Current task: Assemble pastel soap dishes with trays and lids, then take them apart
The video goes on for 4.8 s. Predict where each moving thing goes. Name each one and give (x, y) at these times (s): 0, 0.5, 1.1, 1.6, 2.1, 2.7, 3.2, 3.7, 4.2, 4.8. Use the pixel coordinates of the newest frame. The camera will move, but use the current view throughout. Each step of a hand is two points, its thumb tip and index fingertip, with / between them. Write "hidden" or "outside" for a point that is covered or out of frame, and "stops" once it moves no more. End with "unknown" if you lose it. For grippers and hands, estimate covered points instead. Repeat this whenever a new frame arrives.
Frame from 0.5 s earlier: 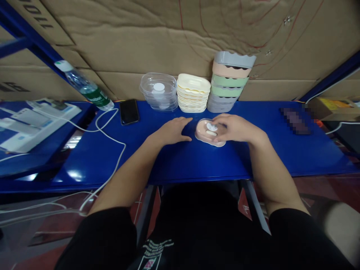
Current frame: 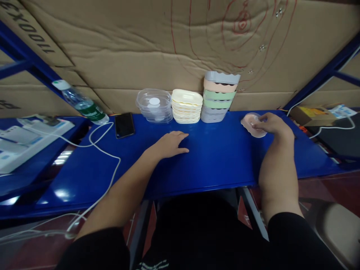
pink soap dish with clear lid: (253, 124) (260, 120) (257, 119) stops
cream drain tray: (187, 97) (187, 97) (187, 97) (187, 97) (183, 96) (192, 132) (199, 144) (198, 147) (201, 154) hidden
grey scalloped soap dish: (222, 77) (222, 77) (222, 77) (222, 77) (222, 77) (222, 77) (220, 77) (222, 52) (199, 143) (197, 147)
left hand: (188, 149)/(188, 134) (188, 150)/(188, 135) (189, 150)/(188, 135) (189, 149)/(189, 136) (190, 150)/(189, 137) (171, 132)/(175, 126) (195, 157)/(195, 134) (194, 161)/(193, 129) (196, 157)/(197, 123) (196, 154)/(193, 133)
right hand: (252, 126)/(256, 121) (257, 118)/(264, 116) (239, 108)/(243, 100) (214, 91)/(213, 81) (190, 102)/(190, 103) (194, 144)/(192, 141) (221, 83)/(222, 69) (228, 70)/(230, 54) (197, 130)/(197, 134) (197, 137)/(193, 136)

